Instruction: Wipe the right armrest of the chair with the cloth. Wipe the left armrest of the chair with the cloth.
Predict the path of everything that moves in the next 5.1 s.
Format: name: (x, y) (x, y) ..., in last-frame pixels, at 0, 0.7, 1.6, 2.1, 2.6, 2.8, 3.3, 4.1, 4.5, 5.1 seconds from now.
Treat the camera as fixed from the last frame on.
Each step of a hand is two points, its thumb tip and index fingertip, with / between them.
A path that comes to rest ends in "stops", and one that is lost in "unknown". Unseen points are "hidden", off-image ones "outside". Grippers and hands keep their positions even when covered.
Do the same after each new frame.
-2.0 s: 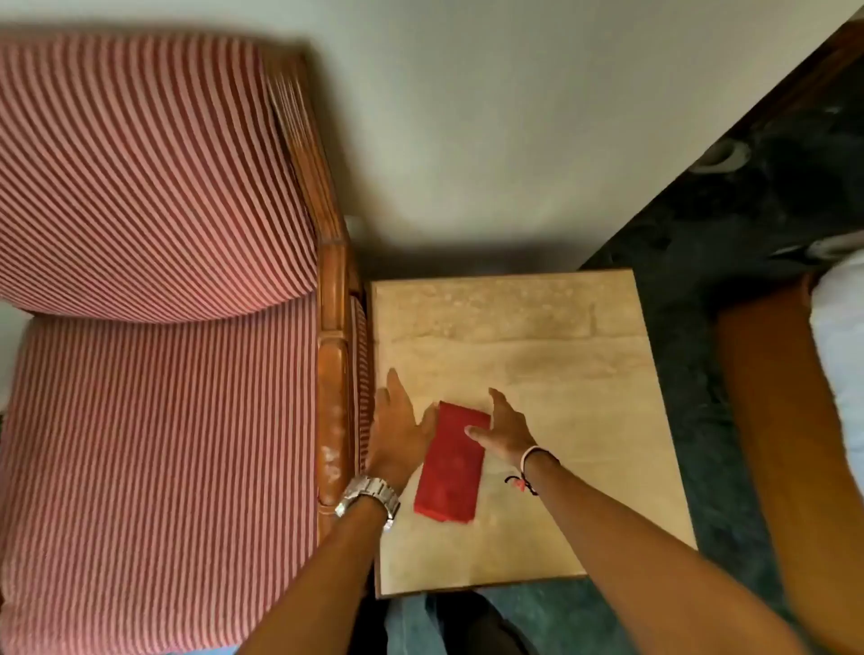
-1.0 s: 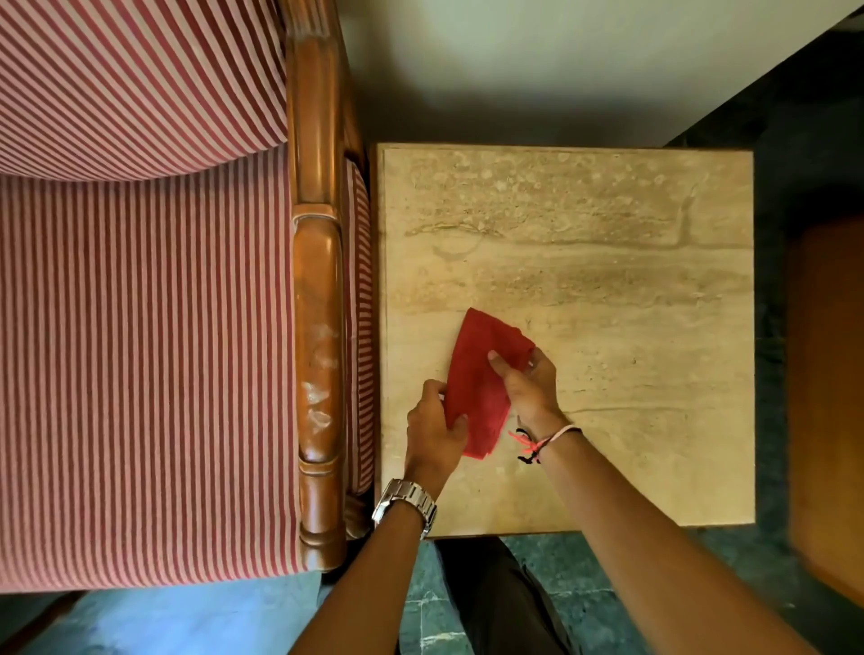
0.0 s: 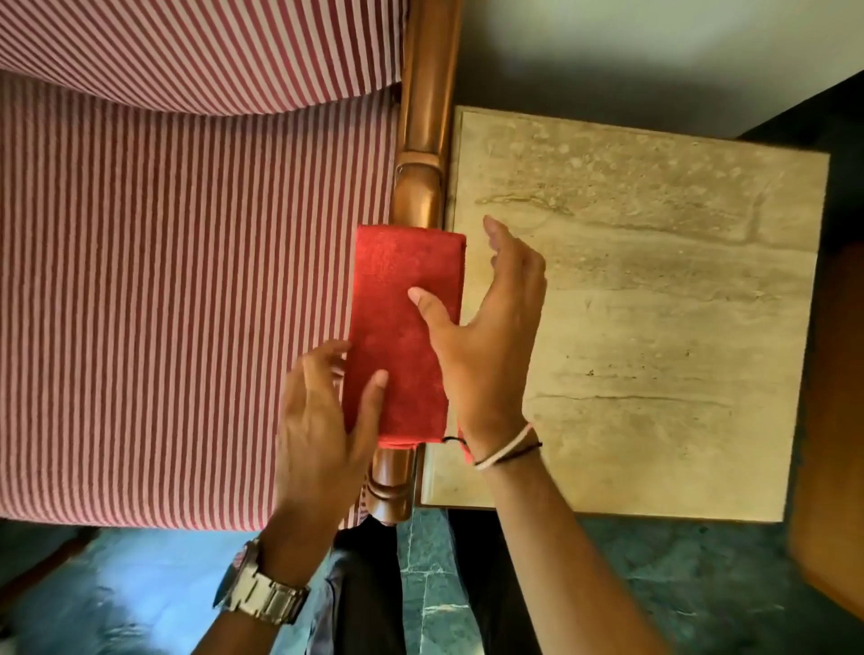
folded red cloth: (402, 335) (396, 304) (394, 290) (390, 318) (390, 320) (390, 344) (392, 334) (396, 367) (356, 343) outside
left hand: (375, 370)/(346, 345) (357, 334)/(339, 282) (357, 333)/(337, 281) (356, 333)/(337, 281) (357, 333)/(338, 280) (357, 332)/(339, 279) (358, 333)/(339, 281) (348, 374)/(371, 378) (352, 372)/(357, 349) outside
right hand: (419, 280)/(486, 229) (365, 305)/(393, 242) (365, 291)/(384, 220) (359, 317)/(379, 246) (358, 321)/(379, 243) (360, 344)/(379, 263) (359, 329)/(382, 251) (442, 277)/(475, 251) (392, 231)/(413, 232) outside

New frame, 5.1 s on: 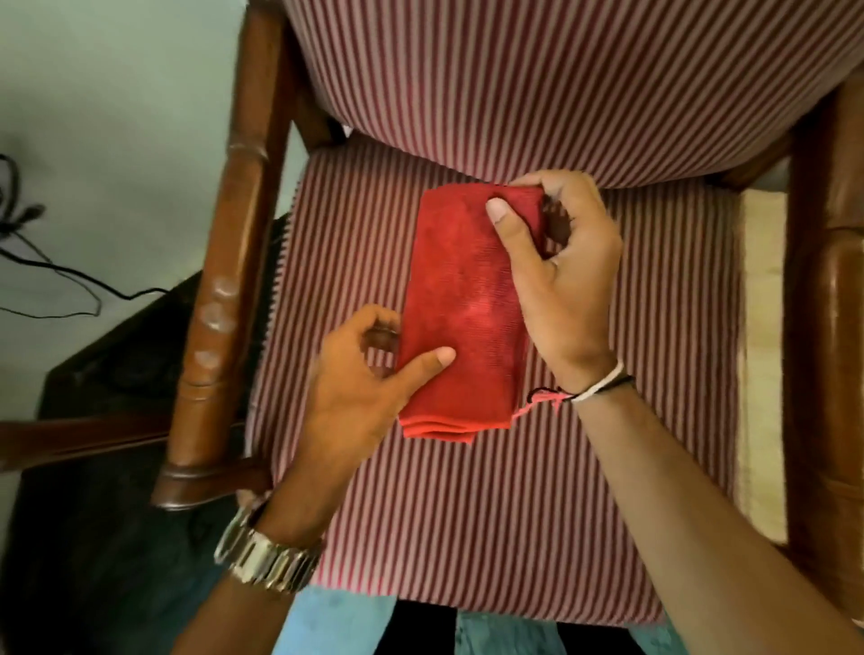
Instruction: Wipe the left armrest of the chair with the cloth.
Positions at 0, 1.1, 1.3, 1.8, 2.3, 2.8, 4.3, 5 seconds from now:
folded red cloth: (468, 311) (216, 305) (230, 251) (218, 299) (214, 317) (208, 349) (219, 295) (205, 348)
left hand: (454, 353)/(417, 333) (259, 298)/(222, 236) (264, 242)/(231, 182) (264, 297)/(245, 235) (258, 320)/(239, 261) (253, 355)/(234, 297) (259, 302)/(239, 240) (252, 355)/(237, 294)
right hand: (507, 199)/(517, 196) (348, 344)/(364, 300) stops

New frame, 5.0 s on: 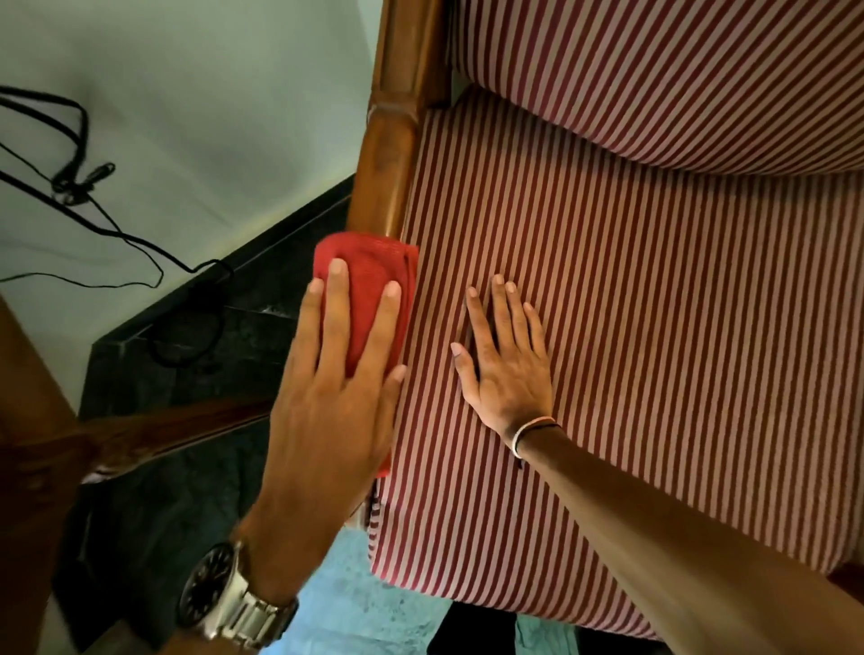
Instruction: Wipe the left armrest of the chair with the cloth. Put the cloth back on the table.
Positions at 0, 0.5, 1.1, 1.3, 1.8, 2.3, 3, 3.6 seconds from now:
folded red cloth: (351, 354) (345, 363) (531, 349) (709, 387) outside outside outside outside
left hand: (402, 363)/(385, 291) (305, 411)/(307, 404) (500, 393)/(485, 390) (650, 433)/(638, 437) unknown
right hand: (460, 341)/(481, 290) (353, 293)/(395, 268) (551, 283)/(571, 268) (732, 295)/(770, 283) unknown

